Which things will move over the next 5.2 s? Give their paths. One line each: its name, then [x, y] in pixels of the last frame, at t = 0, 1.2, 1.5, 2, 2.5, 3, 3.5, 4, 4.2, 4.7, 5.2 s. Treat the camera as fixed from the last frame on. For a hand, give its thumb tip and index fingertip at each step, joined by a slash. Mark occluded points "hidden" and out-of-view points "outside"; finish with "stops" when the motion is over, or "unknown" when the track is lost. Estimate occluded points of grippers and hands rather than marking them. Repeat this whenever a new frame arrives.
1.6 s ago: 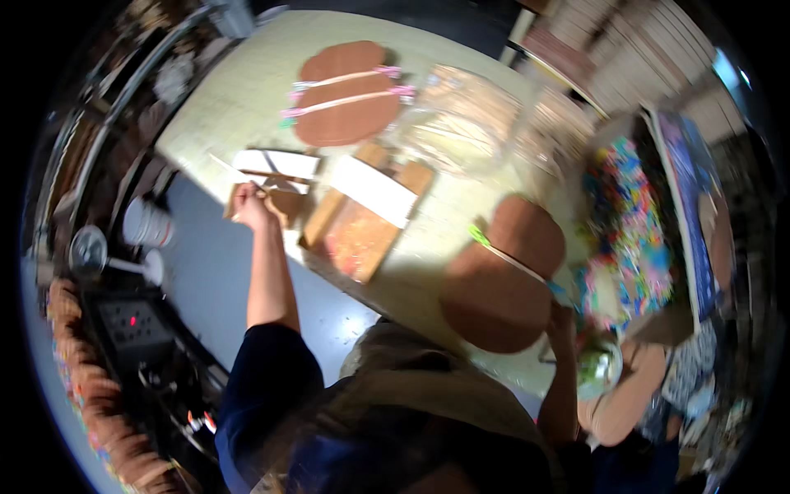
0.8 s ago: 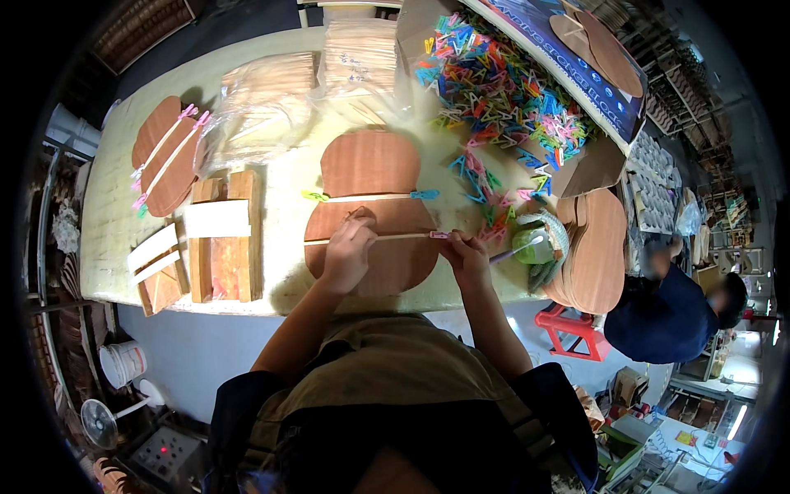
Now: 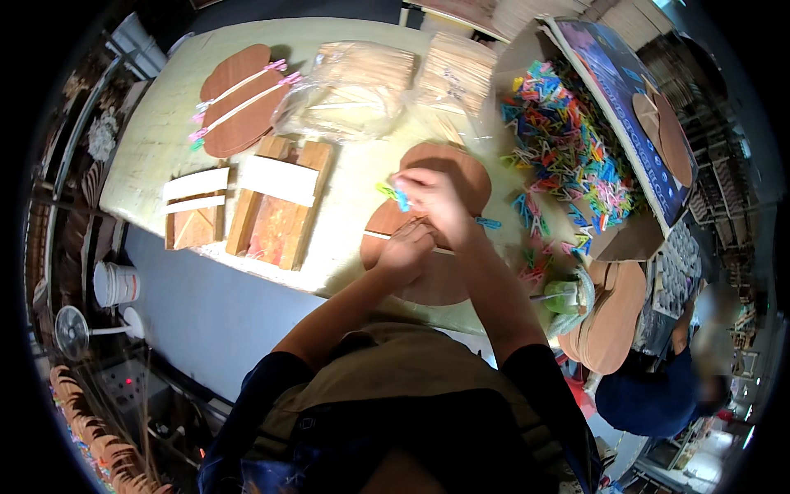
guitar-shaped wooden panel: [430, 225] [429, 225] [417, 213] [230, 97] [237, 98] stops
guitar-shaped wooden panel: hidden [615, 313] [614, 312] [619, 310] [601, 310] [596, 307] [608, 316] [614, 322] [619, 330] [600, 326] [586, 280]
thin wooden brace strip: [417, 245] [421, 242] [421, 242] [230, 99] [239, 103] stops
pink clothespin: hidden [496, 257] [496, 257] [285, 59] hidden hidden hidden hidden hidden hidden hidden
blue clothespin: [401, 198] [350, 229] [350, 229] [178, 141] [198, 143] stops
left hand: [427, 248]/[432, 243] [380, 277]/[371, 268] [365, 274]/[366, 263] [212, 147]/[209, 146] [292, 125]/[276, 109] [548, 347]/[571, 339] [563, 351]/[583, 343] [568, 349]/[587, 345] [566, 353]/[587, 344] [558, 360]/[582, 337] [543, 299]/[541, 261]
right hand: [404, 183]/[398, 182] [623, 332]/[627, 332] [620, 338]/[623, 341] [616, 343]/[619, 351] [601, 348]/[607, 367] [604, 354]/[604, 364] [617, 360]/[619, 367] [626, 363]/[623, 366] [631, 378]/[632, 378] [611, 370]/[612, 370] [613, 343]/[617, 336]

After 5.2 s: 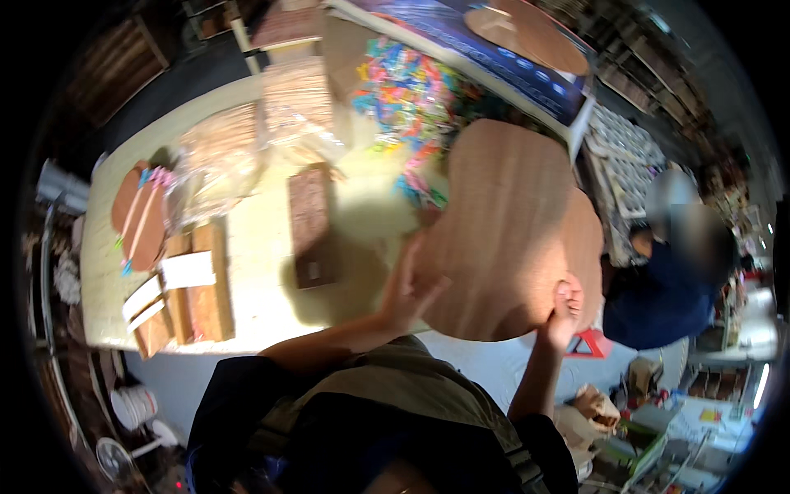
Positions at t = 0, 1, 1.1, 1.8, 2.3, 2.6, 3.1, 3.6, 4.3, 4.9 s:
guitar-shaped wooden panel: [497, 232] [308, 261] [311, 259] [321, 250] stops
thin wooden brace strip: hidden hidden hidden hidden hidden [196, 284] [274, 236] [310, 235] stops
pink clothespin: hidden hidden hidden hidden hidden hidden [387, 216] [364, 221] [351, 224] [351, 224]
pink clothespin: hidden hidden hidden hidden hidden hidden hidden hidden [310, 185] [265, 245]
left hand: [437, 279]/[422, 240] [280, 294]/[270, 276] [282, 291]/[273, 273] [240, 287]/[225, 280] [201, 291]/[201, 289] [191, 284]/[195, 283] [275, 243]/[271, 241] [323, 233]/[323, 235] [325, 233]/[323, 235] [329, 235]/[332, 224]
right hand: [563, 286]/[567, 275] [422, 193]/[440, 173] [424, 196]/[436, 175] [411, 221]/[409, 205] [404, 229]/[405, 216] [402, 230]/[400, 213] [391, 211]/[395, 209] [383, 219]/[379, 218] [317, 186]/[325, 182] [257, 243]/[256, 243]

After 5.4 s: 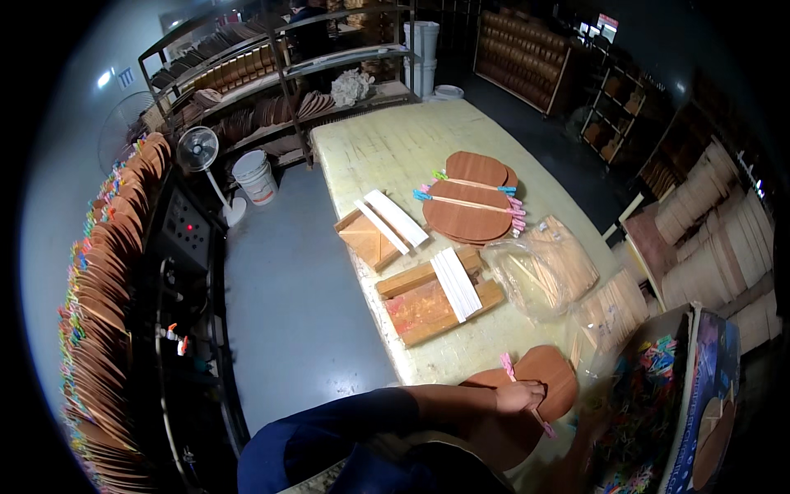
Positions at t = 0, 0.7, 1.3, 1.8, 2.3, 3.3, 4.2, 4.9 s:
thin wooden brace strip: hidden hidden [377, 232] [495, 411] [495, 416] stops
pink clothespin: hidden hidden hidden hidden hidden [543, 386] [462, 364] [466, 373]
left hand: [530, 409]/[529, 406] [411, 260]/[411, 256] [369, 221]/[370, 224] [495, 409]/[496, 408] [495, 417]/[496, 416] [496, 421]/[498, 419] [498, 418]/[509, 414] [448, 408]/[449, 394]
right hand: [593, 397]/[601, 389] [553, 447]/[564, 442] [541, 463]/[543, 460] [540, 466]/[541, 465] [525, 471]/[520, 468] [544, 383]/[549, 380] [461, 359]/[459, 356] outside

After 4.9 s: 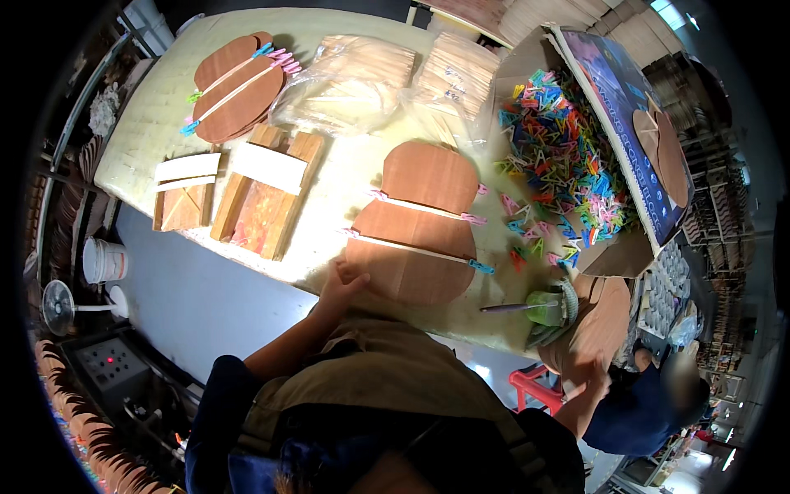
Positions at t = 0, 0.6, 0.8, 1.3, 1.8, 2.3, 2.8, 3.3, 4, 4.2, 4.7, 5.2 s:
guitar-shaped wooden panel: [417, 222] [232, 77] stops
guitar-shaped wooden panel: [600, 327] [621, 363] [611, 330] [418, 226] stops
thin wooden brace strip: [423, 207] [226, 59] [228, 66] stops
thin wooden brace strip: [412, 249] [233, 86] stops
thin wooden brace strip: hidden hidden hidden hidden hidden [264, 174] [423, 209] stops
pink clothespin: [473, 219] [266, 30] [264, 43] stops
pink clothespin: [377, 194] [183, 89] [193, 89] stops
blue clothespin: [481, 267] [294, 47] [287, 54] stops
pink clothespin: [351, 232] [177, 128] [184, 116] stops
blue clothespin: hidden hidden hidden hidden hidden hidden hidden hidden [410, 156] [420, 165] [418, 158] [380, 182]
left hand: [364, 276]/[355, 262] [210, 140]/[206, 133] [208, 121]/[205, 120] [258, 187]/[251, 176] [250, 191]/[256, 191] [265, 166]/[266, 168] [432, 211]/[430, 213] [427, 211]/[429, 212] [434, 212]/[433, 213] [437, 212]/[434, 211] [434, 216]/[433, 213] [431, 215]/[443, 203]
right hand: [608, 359]/[611, 361] [618, 388]/[610, 375] [610, 379]/[607, 362] [473, 262]/[466, 260] [477, 208]/[480, 197] [488, 231]/[495, 226] [484, 232]/[482, 231] [514, 218]/[525, 228] [417, 159]/[415, 156] [422, 155]/[418, 145] [418, 164]/[411, 147] [361, 180]/[367, 175]

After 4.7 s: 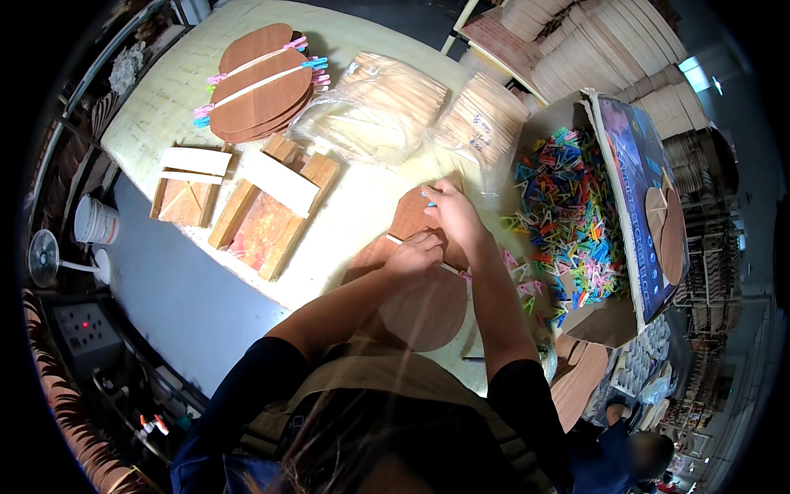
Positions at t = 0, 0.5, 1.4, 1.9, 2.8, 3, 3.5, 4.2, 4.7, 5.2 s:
thin wooden brace strip: hidden hidden hidden [201, 176] [407, 291] stops
blue clothespin: [431, 204] [389, 223] [382, 229] stops
pink clothespin: hidden hidden hidden hidden [489, 325] [476, 326] [470, 323] stops
white clothespin: hidden hidden hidden hidden [497, 304] [497, 304] [496, 300] [430, 212] [348, 257] [351, 261]
left hand: [435, 264]/[435, 261] [433, 262]/[447, 252] [373, 218]/[376, 208] [189, 176]/[191, 180] [411, 294]/[412, 292] [410, 294]/[410, 292] [412, 293]/[412, 292] [415, 294]/[416, 291] [412, 290]/[419, 286] [345, 300]/[336, 289]
right hand: [429, 208]/[425, 189] [370, 215]/[377, 210] [483, 280]/[497, 276] [487, 303]/[499, 293] [495, 328]/[492, 327] [480, 327]/[478, 329] [496, 304]/[509, 298] [422, 215]/[434, 208] [344, 257]/[341, 245] [567, 407]/[581, 433]

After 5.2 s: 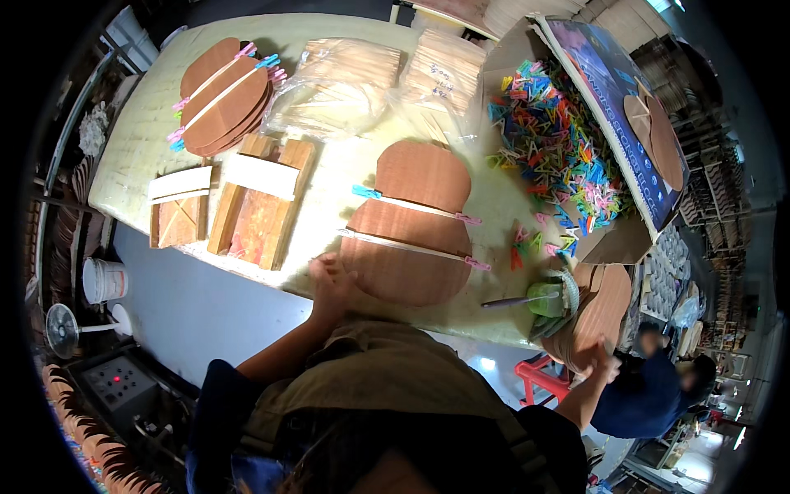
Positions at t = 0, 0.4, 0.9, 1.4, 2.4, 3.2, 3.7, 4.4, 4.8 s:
guitar-shaped wooden panel: [412, 222] [375, 197] [215, 94] [225, 93] stops
guitar-shaped wooden panel: [602, 315] [600, 313] [602, 311] [590, 319] [617, 335] [412, 223] stops
thin wooden brace strip: [417, 207] [378, 177] [206, 77] [214, 76] stops
thin wooden brace strip: [407, 248] [371, 223] [216, 99] stops
thin wooden brace strip: hidden hidden hidden hidden hidden hidden [257, 188] [416, 206] [418, 209]
pink clothespin: [468, 219] [438, 182] [248, 51] stops
blue clothespin: [365, 191] [318, 167] [165, 104] [180, 106] stops
pink clothespin: [478, 263] [456, 232] [274, 65] [272, 58] stops
white clothespin: [347, 232] [291, 215] [161, 139] hidden hidden [176, 138] stops
orange-red clothespin: [516, 259] [516, 259] [516, 259] [516, 259] hidden hidden hidden [482, 236] [461, 225]
left hand: [349, 272]/[338, 264] [320, 266]/[320, 250] [195, 148]/[192, 145] [402, 188]/[399, 164] [553, 333]/[571, 300] [334, 212]/[327, 199] [247, 187]/[252, 185] [424, 207]/[423, 207] [429, 212]/[429, 212]
right hand: [601, 339]/[621, 364] [593, 344]/[606, 361] [592, 351]/[605, 366] [582, 348]/[597, 359] [597, 394]/[603, 388] [504, 253]/[516, 245] [488, 248]/[499, 248] [493, 234]/[488, 232] [472, 231]/[465, 228]

